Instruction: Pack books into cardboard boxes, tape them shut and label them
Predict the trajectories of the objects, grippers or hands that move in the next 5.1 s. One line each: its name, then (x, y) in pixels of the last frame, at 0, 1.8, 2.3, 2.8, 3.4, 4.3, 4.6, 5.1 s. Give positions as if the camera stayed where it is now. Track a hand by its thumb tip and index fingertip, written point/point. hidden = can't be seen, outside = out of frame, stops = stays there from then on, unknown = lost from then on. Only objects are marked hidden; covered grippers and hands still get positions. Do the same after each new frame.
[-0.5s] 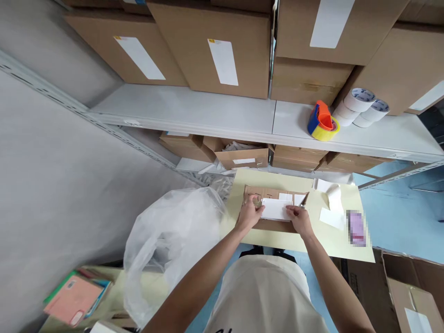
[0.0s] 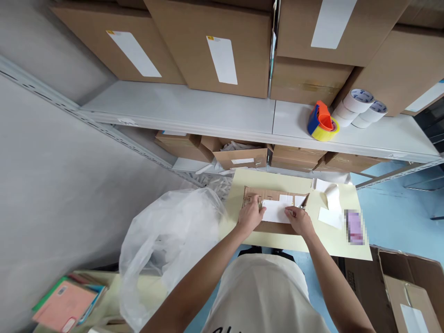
flat cardboard parcel with white label: (275, 210) (265, 213) (334, 238) (437, 267) (435, 278) stops
left hand: (262, 208)/(257, 197) (241, 198)/(251, 195) unknown
right hand: (287, 210)/(284, 210) (300, 211)/(304, 202) (439, 298)/(414, 269) outside (440, 271)/(427, 255) (222, 283)/(225, 270) (174, 320)/(182, 304) outside

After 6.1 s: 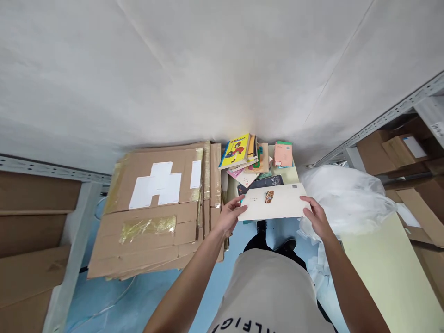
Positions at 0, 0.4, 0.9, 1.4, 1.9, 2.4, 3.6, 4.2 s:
white book with illustrated cover: (273, 202) (349, 232) outside outside outside outside outside outside
left hand: (247, 205)/(245, 197) (296, 209)/(293, 195) (411, 248)/(393, 231) (424, 316)/(407, 292) (426, 302)/(410, 289) (433, 309)/(416, 295) outside/(443, 313) outside/(441, 330)
right hand: (299, 211)/(299, 199) (372, 249)/(362, 231) outside outside outside outside outside outside

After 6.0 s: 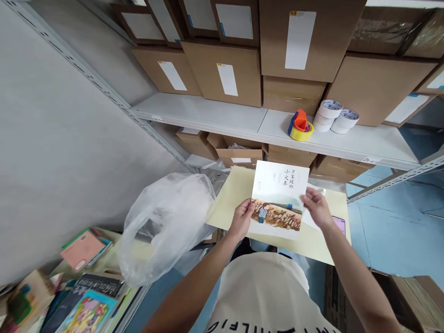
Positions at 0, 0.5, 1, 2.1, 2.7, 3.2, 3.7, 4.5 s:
white book with illustrated cover: (278, 199) (271, 197) (244, 202) (240, 187) stops
orange and blue tape dispenser: (301, 126) (301, 126) (301, 126) (301, 126) (301, 126) (300, 134) (295, 213) (296, 216)
left hand: (257, 202)/(260, 200) (248, 211)/(249, 195) (228, 212)/(231, 203) (225, 197)/(229, 189) (259, 150)/(266, 147) (285, 144)/(289, 137) (290, 211)/(289, 209) (287, 217)/(285, 215)
right hand: (303, 196)/(301, 190) (287, 207)/(290, 198) (251, 206)/(255, 205) (249, 196)/(251, 192) (299, 143)/(313, 138) (303, 145)/(310, 142) (296, 221)/(303, 216) (299, 222)/(308, 219)

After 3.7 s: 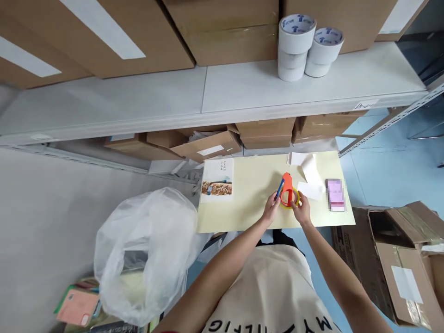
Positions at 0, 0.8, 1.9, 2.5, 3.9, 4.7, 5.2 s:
white foam wrapping sheet: hidden hidden hidden hidden hidden outside (116, 219)
left hand: (281, 195)/(280, 190) (280, 199)/(278, 195) (128, 292)/(136, 280) (124, 292)/(129, 281) outside outside (67, 228)/(95, 210)
right hand: (290, 200)/(296, 190) (294, 199)/(302, 191) (160, 271)/(155, 270) (145, 246)/(148, 238) unknown

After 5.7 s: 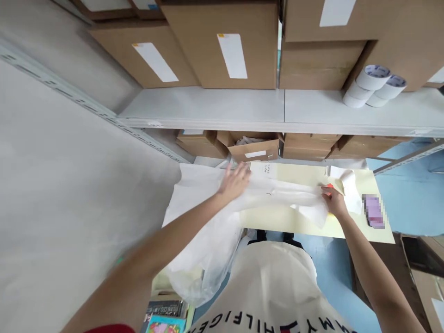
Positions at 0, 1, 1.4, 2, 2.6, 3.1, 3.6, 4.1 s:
white book with illustrated cover: (262, 173) (262, 173) (262, 173) (262, 176) (272, 161) (302, 210) stops
white foam wrapping sheet: (253, 193) (251, 213) (255, 212) (267, 212) (267, 212) (267, 212) (267, 212) (271, 206)
left hand: (248, 183)/(253, 176) (287, 230)/(278, 213) (267, 213)/(254, 207) (254, 189)/(249, 185) (260, 179)/(257, 175) (288, 224)/(287, 219) (287, 224)/(291, 212) (288, 224)/(292, 213)
right hand: (323, 193)/(320, 189) (301, 218)/(300, 205) (302, 222)/(301, 209) (269, 186)/(272, 183) (283, 176)/(283, 169) (313, 224)/(312, 218) (313, 223)/(323, 213) (315, 218)/(317, 214)

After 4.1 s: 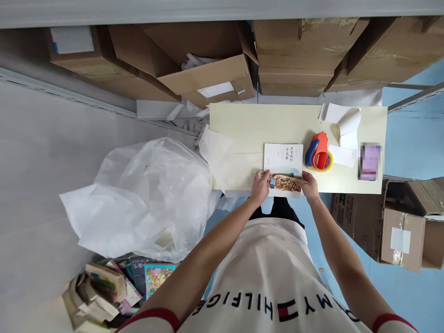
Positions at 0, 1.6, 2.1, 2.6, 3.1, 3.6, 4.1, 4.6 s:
white book with illustrated cover: (283, 169) (264, 165) (281, 163) (279, 161) (265, 159) (263, 159) (269, 161) (246, 164)
white foam wrapping sheet: (241, 167) (238, 163) (252, 165) (254, 158) (256, 163) (256, 163) (265, 164) (246, 168)
left hand: (266, 183)/(271, 171) (257, 180)/(249, 163) (265, 178)/(269, 166) (273, 169)/(281, 160) (253, 164)/(253, 158) (249, 170)/(248, 160) (265, 168)/(268, 164) (230, 163)/(235, 163)
right hand: (295, 179)/(299, 173) (274, 179)/(278, 171) (289, 174)/(292, 171) (268, 176)/(277, 164) (276, 175)/(285, 167) (274, 175)/(277, 169) (268, 181)/(276, 171) (265, 179)/(272, 169)

